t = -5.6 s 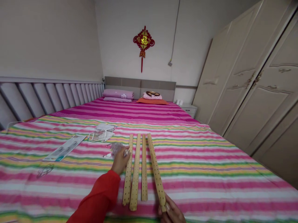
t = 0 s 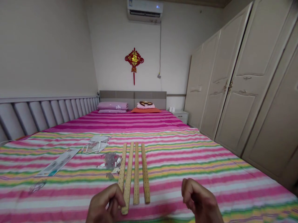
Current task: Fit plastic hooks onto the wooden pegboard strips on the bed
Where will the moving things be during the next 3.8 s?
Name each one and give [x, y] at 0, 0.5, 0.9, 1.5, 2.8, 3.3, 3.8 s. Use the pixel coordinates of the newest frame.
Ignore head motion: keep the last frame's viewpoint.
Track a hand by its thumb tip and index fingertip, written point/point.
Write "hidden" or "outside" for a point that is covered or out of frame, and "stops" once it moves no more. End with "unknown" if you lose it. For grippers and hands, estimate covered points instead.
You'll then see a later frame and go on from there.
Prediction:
white plastic hook: hidden hidden hidden [117, 172] [144, 190] [146, 194] [148, 190]
left hand: [100, 204]/[117, 210] [111, 178]/[116, 201] [112, 177]/[112, 192] [111, 175]/[117, 168] [145, 193]/[142, 192] [146, 195]/[148, 192] [150, 184]/[148, 184]
right hand: [208, 194]/[188, 204] [174, 176]/[173, 200] unknown

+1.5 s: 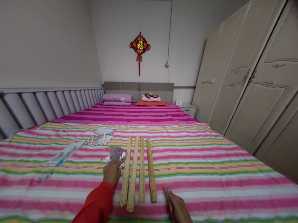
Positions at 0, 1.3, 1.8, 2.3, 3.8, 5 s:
white plastic hook: [122, 165] [150, 190] [152, 193] [155, 189] stops
left hand: [116, 169]/[122, 162] [152, 193]/[148, 190] [152, 195]/[154, 191] [156, 183]/[154, 182] [151, 188]/[155, 185] [151, 189]/[155, 186]
right hand: [168, 187]/[173, 207] [154, 192]/[151, 182] [155, 195]/[154, 192] [157, 186]/[155, 188] [154, 184]/[156, 186] [157, 182]/[157, 185]

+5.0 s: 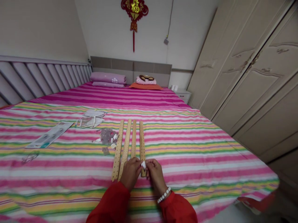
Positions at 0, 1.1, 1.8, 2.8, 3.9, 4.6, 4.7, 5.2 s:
left hand: [140, 166]/[144, 163] [144, 172]/[145, 161] [145, 173]/[146, 162] [111, 150]/[117, 145] [139, 154]/[139, 151] [144, 151]/[141, 151] stops
right hand: [146, 161]/[146, 163] [147, 155]/[148, 163] [146, 159]/[148, 165] [146, 161]/[147, 167] [147, 155]/[147, 157] [144, 151]/[145, 153] stops

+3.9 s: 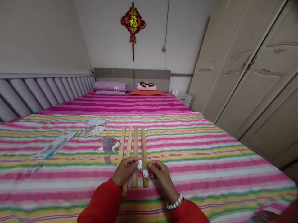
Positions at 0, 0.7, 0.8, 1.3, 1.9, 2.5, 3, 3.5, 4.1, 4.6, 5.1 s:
wooden pegboard strip: [144, 155] [144, 155] [144, 155] [144, 155] [144, 155] [144, 155] [144, 155] [144, 161] [144, 160] [144, 159] [148, 154]
white plastic hook: [146, 173] [146, 173] [146, 173] [146, 173] [146, 173] [146, 174] [146, 173] [146, 181] stops
white plastic hook: [140, 165] [145, 162] [145, 161] [145, 162] [145, 162] [146, 163] [145, 162] [145, 168] stops
white plastic hook: hidden hidden hidden hidden hidden hidden hidden hidden [117, 144] [124, 149] [146, 158]
left hand: [141, 163]/[141, 160] [146, 159]/[143, 159] [145, 159]/[144, 159] [144, 159]/[145, 159] [142, 160]/[146, 160] [138, 168]/[146, 161] [138, 168]/[144, 157] [136, 171]/[144, 163] [119, 144]/[118, 143] [126, 149]/[124, 150] [148, 158]/[146, 156]
right hand: [149, 163]/[149, 165] [146, 160]/[148, 161] [146, 159]/[148, 161] [146, 159]/[148, 161] [146, 159]/[149, 161] [146, 159]/[148, 162] [147, 158]/[149, 163] [147, 160]/[151, 167] [147, 159]/[151, 167] [148, 158]/[151, 166] [150, 159]/[148, 159]

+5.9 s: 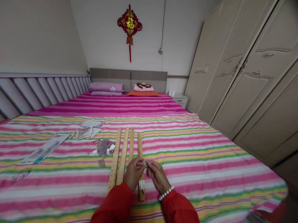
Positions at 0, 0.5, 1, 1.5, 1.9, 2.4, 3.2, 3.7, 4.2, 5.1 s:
wooden pegboard strip: [140, 156] [140, 156] [140, 156] [140, 156] [140, 156] [140, 156] [140, 156] [140, 156] [138, 163] [139, 170]
white plastic hook: [142, 184] [142, 184] [142, 184] [142, 184] [142, 184] [142, 184] [142, 184] [142, 184] [141, 185] [144, 196]
white plastic hook: [141, 170] [141, 170] [141, 170] [141, 170] [141, 170] [141, 170] [141, 170] [141, 170] [141, 171] [142, 178]
white plastic hook: [146, 164] [145, 163] [146, 162] [147, 161] [144, 161] [141, 159] [141, 159] [141, 160] [141, 161] [141, 165]
left hand: [147, 165]/[144, 161] [143, 166]/[146, 161] [146, 163]/[150, 163] [148, 163]/[148, 158] [146, 160]/[144, 159] [141, 156]/[140, 155] [140, 155]/[141, 155] [139, 159]/[144, 158] [135, 163]/[144, 157] [127, 163]/[132, 154]
right hand: [148, 163]/[147, 163] [147, 161]/[147, 164] [149, 161]/[147, 161] [149, 163]/[148, 159] [147, 162]/[146, 160] [143, 156]/[144, 160] [142, 155]/[145, 159] [143, 155]/[145, 160] [142, 157]/[144, 161] [145, 157]/[147, 166]

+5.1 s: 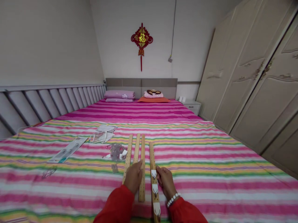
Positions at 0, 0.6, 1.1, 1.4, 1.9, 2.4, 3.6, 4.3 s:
white plastic hook: [124, 153] [124, 153] [128, 154] [148, 163] [158, 166] [158, 164] [153, 162] [153, 162]
left hand: [139, 169]/[143, 160] [121, 156]/[122, 158] [129, 160]/[128, 161] [149, 168]/[148, 169] [159, 169]/[156, 171] [159, 167]/[157, 169] [151, 164]/[153, 162] [151, 164]/[153, 160]
right hand: [157, 165]/[160, 175] [157, 165]/[159, 173] [157, 165]/[159, 172] [160, 165]/[159, 169] [160, 169]/[159, 164] [160, 166]/[159, 165] [154, 161]/[158, 165] [155, 161]/[155, 160]

